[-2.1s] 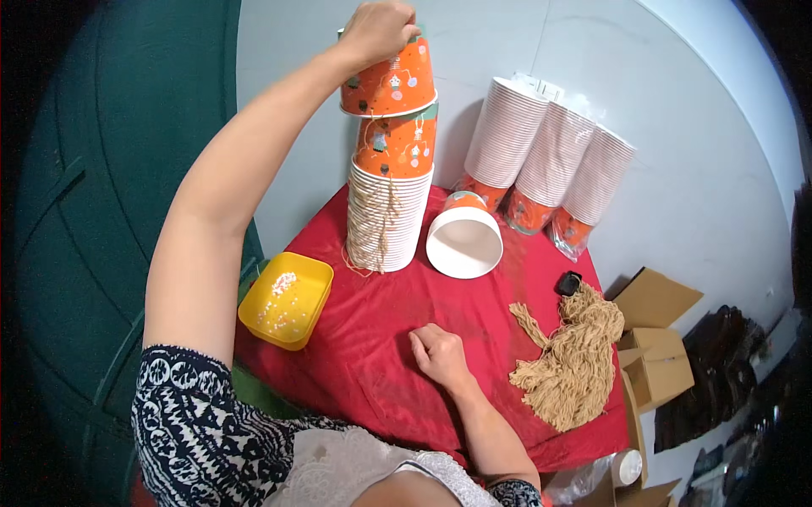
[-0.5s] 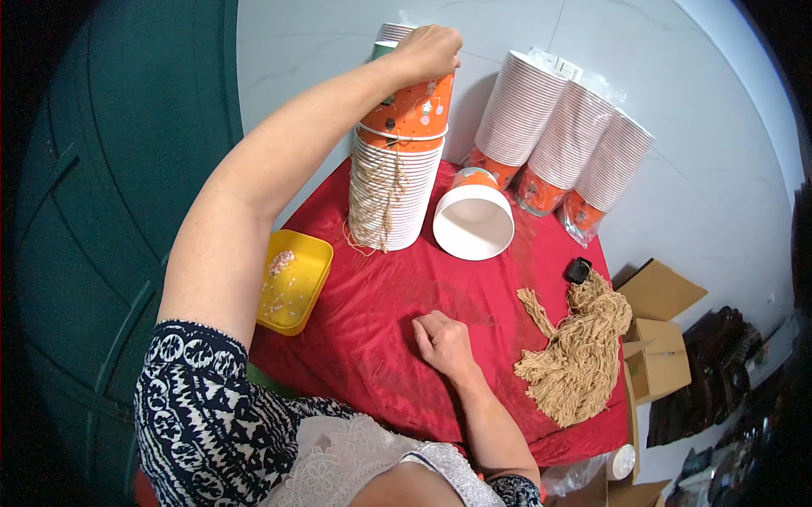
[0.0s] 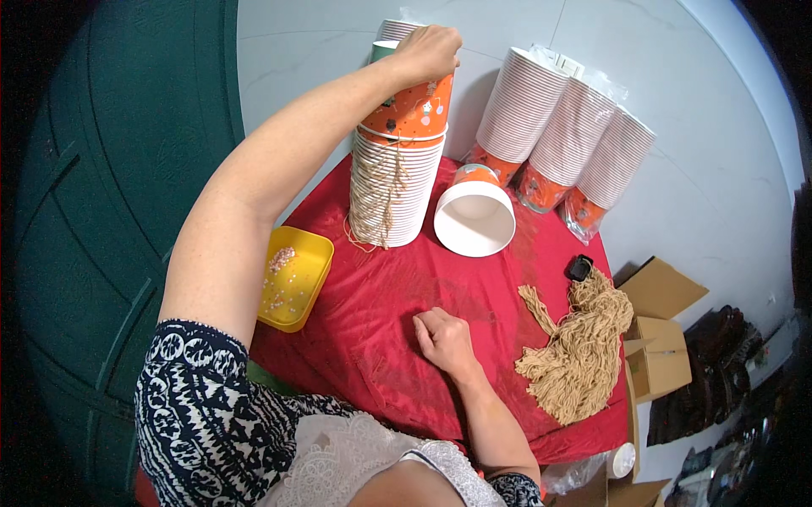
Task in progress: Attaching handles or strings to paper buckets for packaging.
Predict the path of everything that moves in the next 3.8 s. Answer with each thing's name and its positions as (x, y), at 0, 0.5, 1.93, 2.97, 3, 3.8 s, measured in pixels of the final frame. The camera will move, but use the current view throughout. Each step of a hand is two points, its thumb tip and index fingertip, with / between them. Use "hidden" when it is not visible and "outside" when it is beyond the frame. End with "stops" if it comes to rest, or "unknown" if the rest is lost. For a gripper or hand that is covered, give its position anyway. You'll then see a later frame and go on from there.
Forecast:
orange paper bucket: (476, 223) (476, 223) (476, 223) (473, 224) (471, 224) (471, 246)
left hand: (456, 60)/(444, 56) (456, 63)/(442, 60) (489, 156)/(492, 151) (455, 193)/(459, 188) (454, 194)/(458, 188) (435, 205)/(427, 201)
right hand: (417, 320)/(421, 322) (418, 321)/(421, 322) (423, 315)/(430, 320) (417, 315)/(426, 321) (417, 315)/(426, 321) (481, 289)/(481, 303)

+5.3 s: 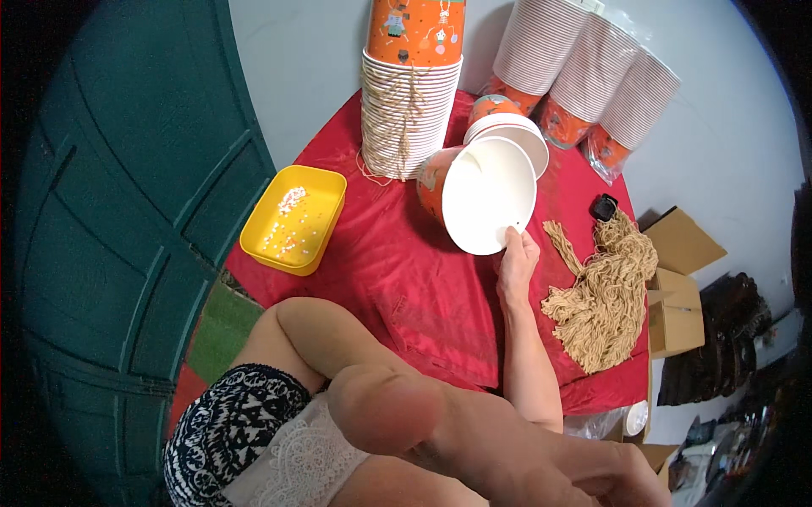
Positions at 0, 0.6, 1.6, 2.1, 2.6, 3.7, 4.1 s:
orange paper bucket: (480, 194) (477, 194) (468, 185) (446, 204) (437, 218) stops
tan twine string: hidden hidden hidden hidden hidden (569, 283) (553, 278)
left hand: (529, 438)/(643, 479) (523, 491)/outside (443, 264)/(451, 227) (422, 259)/(421, 247) (393, 252)/(400, 228) (376, 288)/(380, 287) (379, 291)/(382, 288)
right hand: (512, 229)/(497, 224) (508, 228)/(496, 222) (484, 230)/(476, 249) (497, 270)/(490, 295) (595, 280)/(596, 277) (579, 284)/(579, 281) (564, 287)/(566, 282)

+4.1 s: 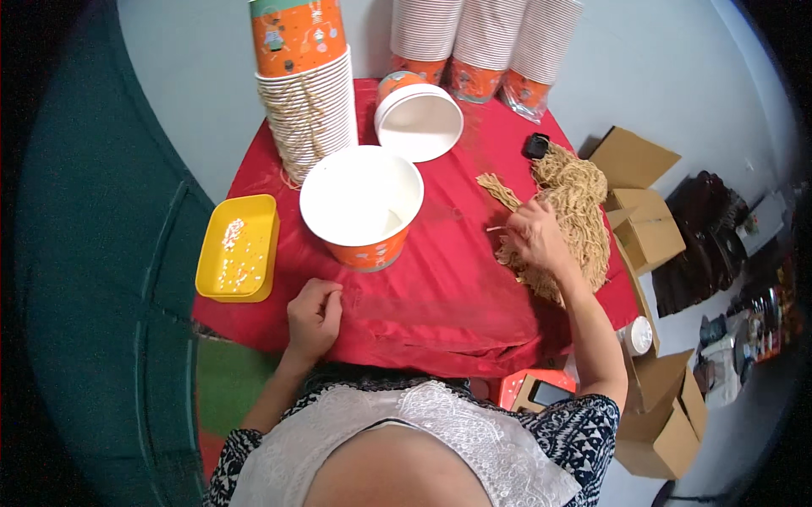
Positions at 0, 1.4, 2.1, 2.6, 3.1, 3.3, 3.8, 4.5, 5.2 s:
tan twine string: (500, 228) (444, 323) (433, 333) (445, 317) stops
left hand: (334, 294)/(336, 291) (349, 360)/(346, 374) (340, 397)/(337, 396) (352, 375)/(352, 374) (356, 368)/(354, 369) stops
right hand: (514, 233)/(514, 227) (362, 375)/(364, 371) (353, 403)/(356, 399) (367, 386)/(375, 385) (366, 378)/(383, 381) (368, 378)/(384, 381) (363, 378)/(375, 376) stops

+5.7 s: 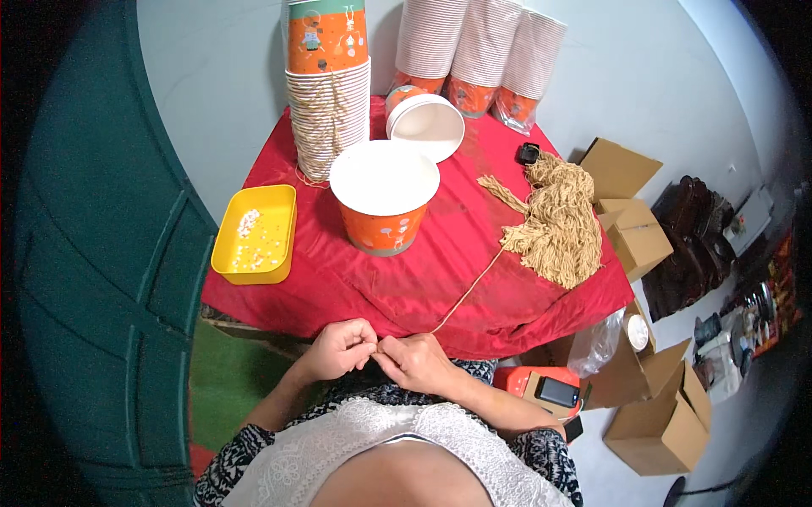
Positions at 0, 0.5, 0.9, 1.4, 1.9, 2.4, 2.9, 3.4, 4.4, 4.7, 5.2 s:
tan twine string: (462, 298) (461, 299) (457, 302) (459, 302) (459, 302) (472, 285) (445, 304) (448, 298) stops
left hand: (372, 349)/(371, 348) (373, 346)/(373, 346) (373, 344)/(372, 346) (378, 342)/(375, 343) (378, 341)/(378, 341) (386, 305)/(381, 305) (407, 251)/(398, 252) (389, 186)/(384, 190) (407, 199)/(410, 206) (408, 199)/(411, 205) (412, 209)/(414, 213)
right hand: (377, 357)/(389, 355) (379, 358)/(392, 356) (376, 364)/(387, 359) (378, 362)/(384, 359) (376, 360)/(387, 356) (400, 314)/(404, 308) (421, 263)/(421, 263) (443, 243)/(442, 250) (434, 226)/(433, 233) (432, 225)/(432, 232) (425, 215)/(426, 224)

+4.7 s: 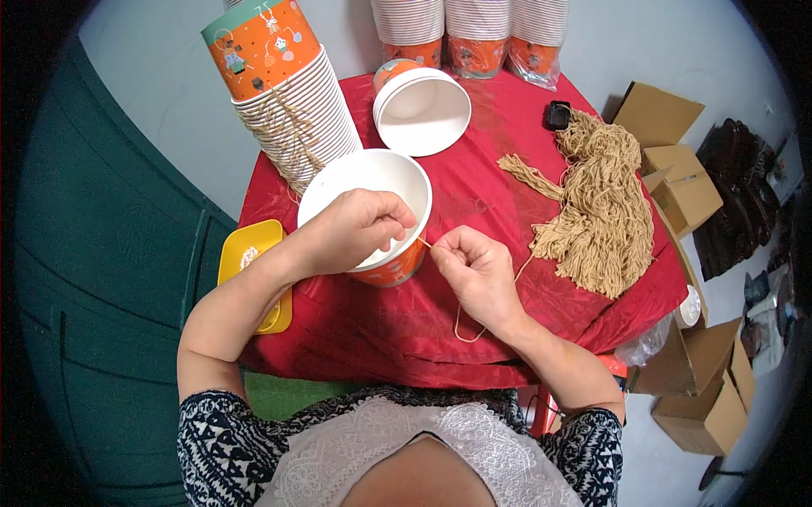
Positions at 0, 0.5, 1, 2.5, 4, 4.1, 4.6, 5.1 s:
tan twine string: (464, 341) (467, 340) (471, 338) (451, 206) (523, 272) stops
left hand: (399, 226)/(408, 229) (407, 237)/(413, 236) (405, 228)/(388, 238) (423, 227)/(422, 230) (416, 234)/(419, 222) (416, 223)/(421, 211) (409, 225)/(403, 222) (410, 227)/(406, 223)
right hand: (436, 251)/(436, 260) (426, 240)/(428, 250) (430, 250)/(430, 257) (451, 234)/(447, 222) (432, 218)/(430, 210) (431, 219)/(431, 212) (433, 217)/(425, 205) (429, 226)/(429, 222)

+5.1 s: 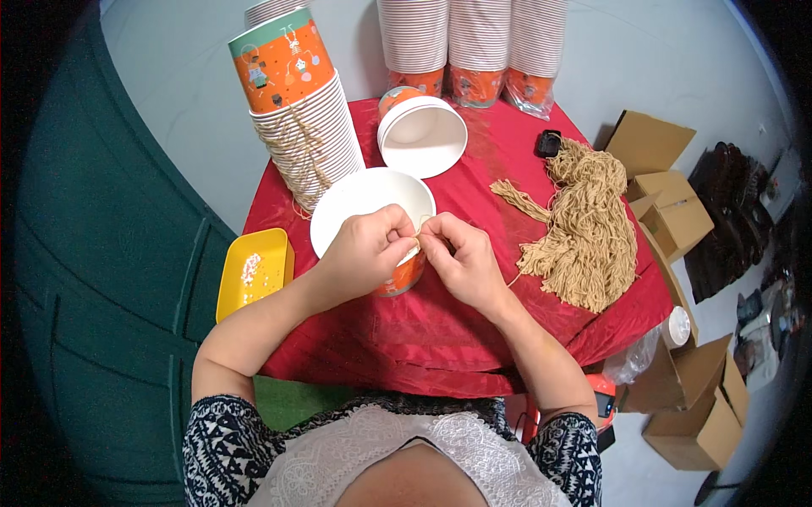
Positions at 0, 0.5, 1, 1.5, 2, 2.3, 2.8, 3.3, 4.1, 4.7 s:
orange paper bucket: (374, 228) (376, 226) (365, 215) (368, 236) (362, 234) (367, 232) (362, 233) (365, 231) stops
tan twine string: (511, 284) (515, 280) (506, 284) (426, 290) (414, 365) (421, 367) (419, 368) (420, 368) (433, 364) (435, 359)
left hand: (407, 240)/(404, 236) (414, 245)/(410, 243) (406, 255)/(403, 252) (403, 271)/(399, 269) (403, 271)/(397, 265) (399, 271)/(396, 264) (400, 267)/(396, 265) (397, 269)/(397, 267) (390, 263)/(387, 268) (405, 260)/(402, 271)
right hand: (425, 239)/(425, 237) (435, 238)/(431, 233) (421, 245)/(418, 243) (434, 314)/(438, 311) (404, 262)/(408, 259) (419, 258)/(409, 250) (413, 261)/(402, 251) (412, 270)/(415, 272) (428, 284)/(423, 275) (428, 282)/(425, 275)

